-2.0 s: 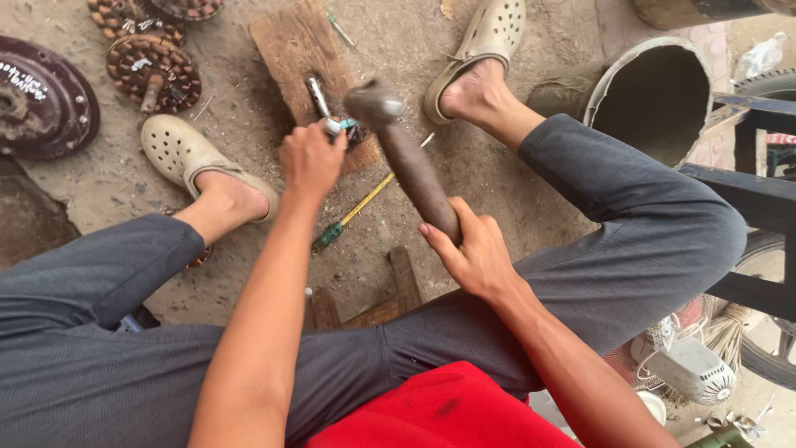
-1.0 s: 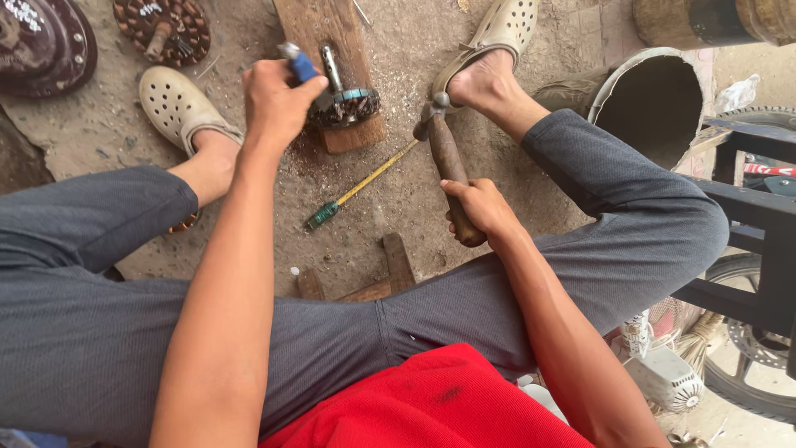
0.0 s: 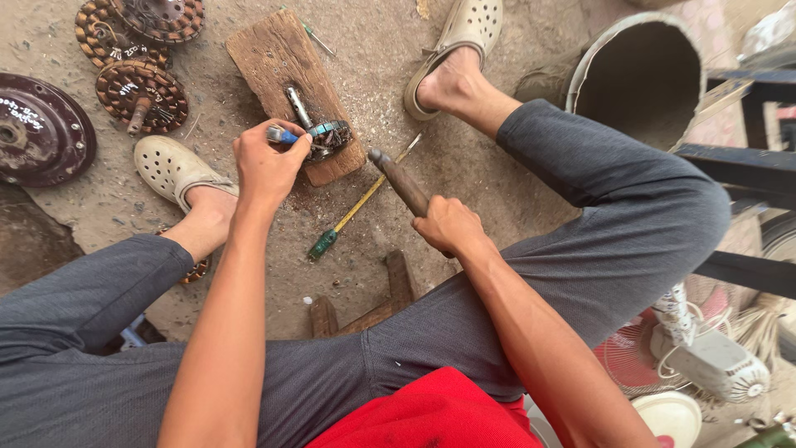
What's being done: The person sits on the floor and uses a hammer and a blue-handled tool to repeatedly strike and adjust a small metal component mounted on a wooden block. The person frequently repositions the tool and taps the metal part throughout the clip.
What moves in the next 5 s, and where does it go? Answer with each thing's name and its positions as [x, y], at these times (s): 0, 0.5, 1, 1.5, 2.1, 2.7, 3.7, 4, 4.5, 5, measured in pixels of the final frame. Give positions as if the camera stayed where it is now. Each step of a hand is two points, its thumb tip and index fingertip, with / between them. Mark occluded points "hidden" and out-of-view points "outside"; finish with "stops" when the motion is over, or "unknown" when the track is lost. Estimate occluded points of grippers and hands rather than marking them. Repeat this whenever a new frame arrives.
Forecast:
ball-peen hammer with wooden handle: [409, 193] [402, 190] [403, 185] [419, 140] [388, 185] [402, 147] [400, 183] [392, 180] [450, 217] [450, 217]
blue-handled chisel: [287, 137] [296, 125] [304, 129] [315, 137] [322, 149] [303, 130] [370, 221] [387, 205] [396, 200] [393, 201]
left hand: [303, 135]/[298, 134] [311, 123]/[304, 122] [316, 131]/[307, 128] [326, 139]/[311, 105] [332, 157]/[304, 110] [316, 133]/[308, 127] [359, 231]/[359, 227] [369, 206]/[363, 187] [308, 155]/[314, 139] [325, 148]/[328, 127]
right hand: [421, 221]/[432, 221] [413, 216]/[426, 211] [411, 213]/[428, 207] [420, 218]/[434, 182] [414, 241]/[423, 207] [408, 204]/[421, 193] [415, 220]/[412, 178] [388, 217]/[395, 213] [404, 207]/[419, 214] [402, 207]/[415, 212]

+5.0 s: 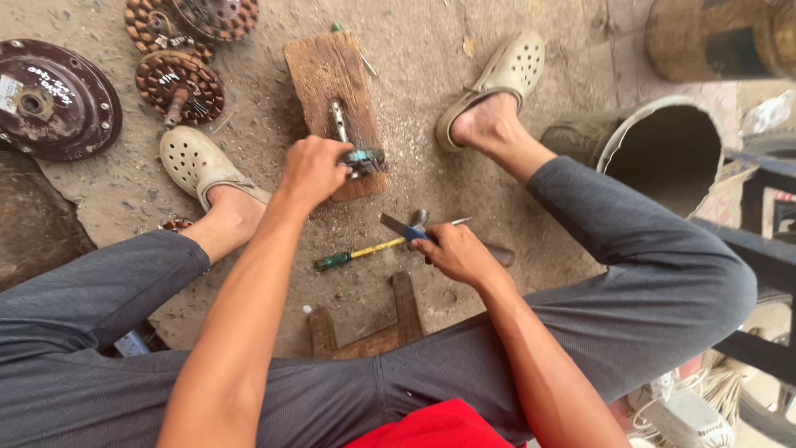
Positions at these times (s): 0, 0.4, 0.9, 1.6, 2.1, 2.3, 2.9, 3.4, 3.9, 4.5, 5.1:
ball-peen hammer with wooden handle: [479, 250] [479, 250] [479, 250] [479, 250] [479, 250] [479, 250] [479, 250] [479, 250] [479, 250] [479, 250] [452, 201]
blue-handled chisel: [408, 231] [411, 217] [374, 197] [375, 198] [356, 200] [361, 195] [357, 170] [356, 166] [356, 158] [346, 169] [350, 157]
small metal stator with shaft: [358, 159] [359, 161] [362, 162] [351, 171] [337, 175] [337, 175] [338, 173] [344, 167] [346, 155] [374, 168] [374, 168]
left hand: [348, 167]/[353, 147] [344, 173]/[344, 142] [346, 175]/[347, 149] [337, 169]/[342, 153] [324, 195]/[316, 163] [295, 196]/[298, 170] [313, 167]/[316, 142] [358, 172]/[364, 160] [354, 170]/[354, 160] [350, 165]/[365, 145] [359, 157]/[367, 145]
right hand: [417, 240]/[427, 245] [421, 228]/[422, 238] [376, 214]/[378, 215] [375, 220]/[373, 205] [364, 222]/[357, 207] [367, 218]/[359, 202] [358, 175]/[356, 172] [353, 174]/[341, 162] [348, 167]/[341, 158] [455, 223]/[466, 208] [438, 212]/[458, 215]

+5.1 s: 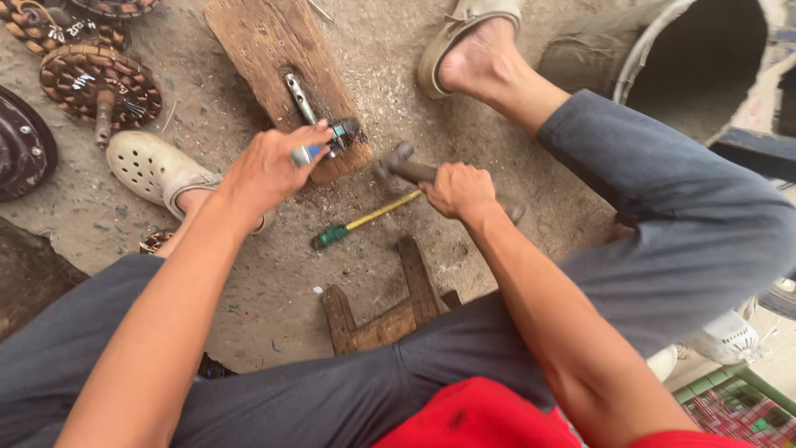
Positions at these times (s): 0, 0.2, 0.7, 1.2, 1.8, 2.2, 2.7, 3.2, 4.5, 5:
ball-peen hammer with wooden handle: [438, 180] [469, 301] hidden outside hidden outside hidden outside outside [366, 434]
blue-handled chisel: [310, 153] [307, 131] [331, 150] [338, 158] [353, 161] [336, 155] [354, 168] [348, 190] [324, 164] [303, 107]
left hand: [321, 152]/[328, 133] [327, 141]/[329, 124] [333, 166]/[325, 159] [334, 166]/[345, 144] [331, 159]/[339, 139] [330, 157]/[337, 135] [337, 178]/[346, 163] [332, 173]/[344, 155] [325, 182]/[325, 138] [319, 135]/[309, 129]
right hand: [426, 185]/[450, 182] [435, 211]/[451, 204] [420, 301]/[428, 280] [432, 282]/[451, 260] [446, 306]/[464, 283] [464, 284]/[476, 274] [430, 319]/[440, 315] [429, 298]/[448, 281] [516, 293]/[527, 300] [472, 293]/[483, 298]

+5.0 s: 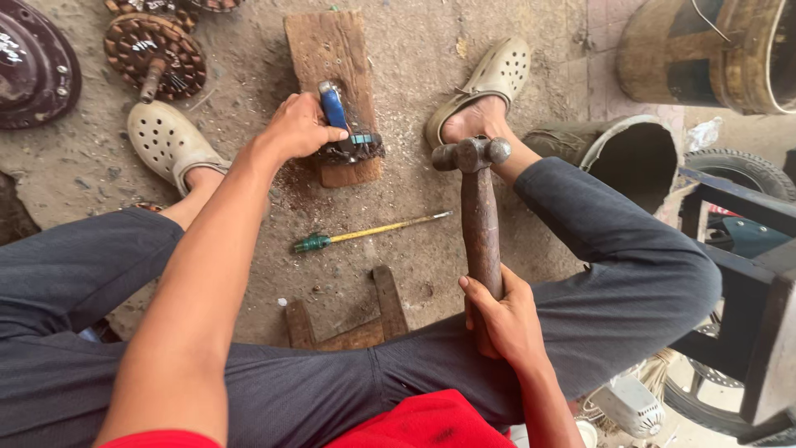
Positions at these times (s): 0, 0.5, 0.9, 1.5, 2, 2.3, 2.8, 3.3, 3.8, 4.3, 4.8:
ball-peen hammer with wooden handle: [480, 230] [486, 232] [486, 236] [420, 219] [510, 186] [515, 211] [489, 217] [497, 229] [448, 214] [407, 192] [379, 191]
blue-handled chisel: [333, 109] [316, 110] [338, 147] [354, 167] [344, 134] [337, 106] [303, 86] [334, 132] [345, 150] [345, 130] [353, 149]
left hand: [340, 136]/[331, 129] [335, 126]/[328, 123] [347, 145]/[340, 150] [351, 157]/[359, 131] [354, 135]/[353, 127] [355, 128]/[346, 123] [324, 99]/[319, 99] [349, 136]/[343, 137] [363, 153]/[344, 115] [354, 152]/[342, 129] [361, 156]/[343, 123]
right hand: [464, 278]/[471, 287] [467, 269]/[473, 282] [462, 272]/[469, 280] [430, 266]/[447, 249] [495, 254]/[501, 258] [504, 259]/[506, 274] [479, 257]/[485, 269] [476, 261]/[482, 271] [461, 262]/[478, 232] [451, 262]/[463, 230] [433, 239]/[449, 208]

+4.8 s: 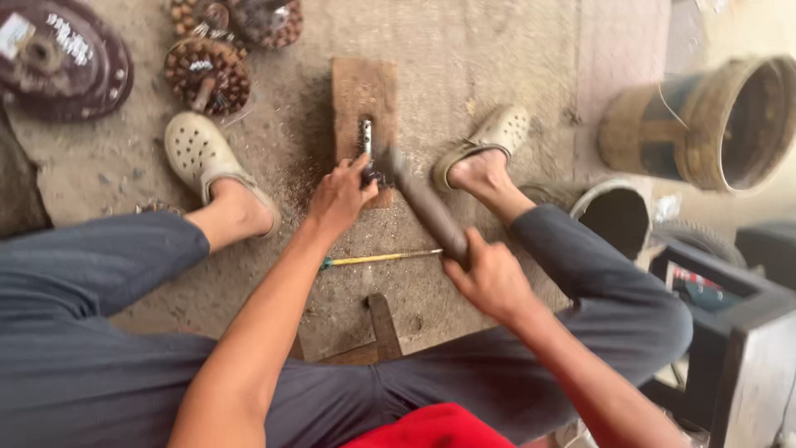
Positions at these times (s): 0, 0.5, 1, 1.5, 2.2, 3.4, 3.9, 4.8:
ball-peen hammer with wooden handle: [430, 212] [453, 217] [488, 221] [433, 181] [404, 219] stops
blue-handled chisel: [368, 175] [355, 167] [337, 119] [263, 87] [422, 228] [392, 176] [383, 179] [376, 180]
left hand: [376, 183]/[362, 151] [365, 183]/[358, 157] [348, 110]/[350, 123] [284, 63]/[266, 75] [342, 171]/[344, 142] [352, 170]/[359, 167] [346, 177]/[350, 156] [347, 172]/[349, 161]
right hand: [448, 264]/[465, 237] [450, 280]/[459, 281] [464, 273]/[469, 282] [423, 220]/[444, 208] [421, 226]/[418, 211] [401, 183]/[402, 178] [401, 190]/[389, 181] [388, 174]/[384, 172]

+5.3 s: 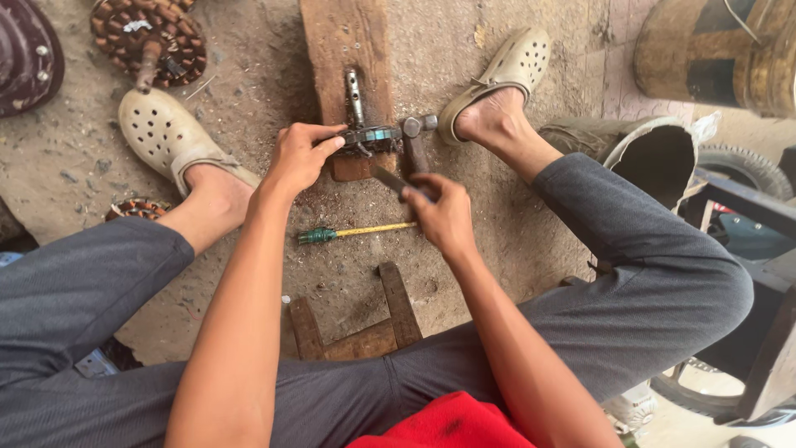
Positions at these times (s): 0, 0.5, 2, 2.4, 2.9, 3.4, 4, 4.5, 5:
ball-peen hammer with wooden handle: [417, 162] [417, 162] [434, 171] [508, 176] [487, 188] [484, 220] stops
blue-handled chisel: [398, 185] [419, 165] [379, 155] [380, 146] [374, 128] [356, 68] [438, 172] [397, 156] [347, 172]
small metal stator with shaft: [367, 138] [392, 137] [392, 137] [392, 137] [392, 137] [392, 137] [392, 137] [378, 139] [379, 153]
left hand: [340, 142]/[342, 126] [314, 132]/[313, 122] [393, 155]/[394, 131] [391, 157]/[392, 126] [385, 144]/[380, 126] [373, 85]/[366, 89] [361, 128]/[366, 82] [353, 144]/[353, 126] [355, 152]/[352, 145]
right hand: [409, 193]/[412, 179] [428, 180]/[426, 163] [430, 205]/[452, 201] [476, 237]/[475, 226] [461, 238]/[468, 230] [434, 195]/[438, 193] [440, 185]/[443, 183] [399, 159]/[406, 163] [354, 166]/[342, 171]

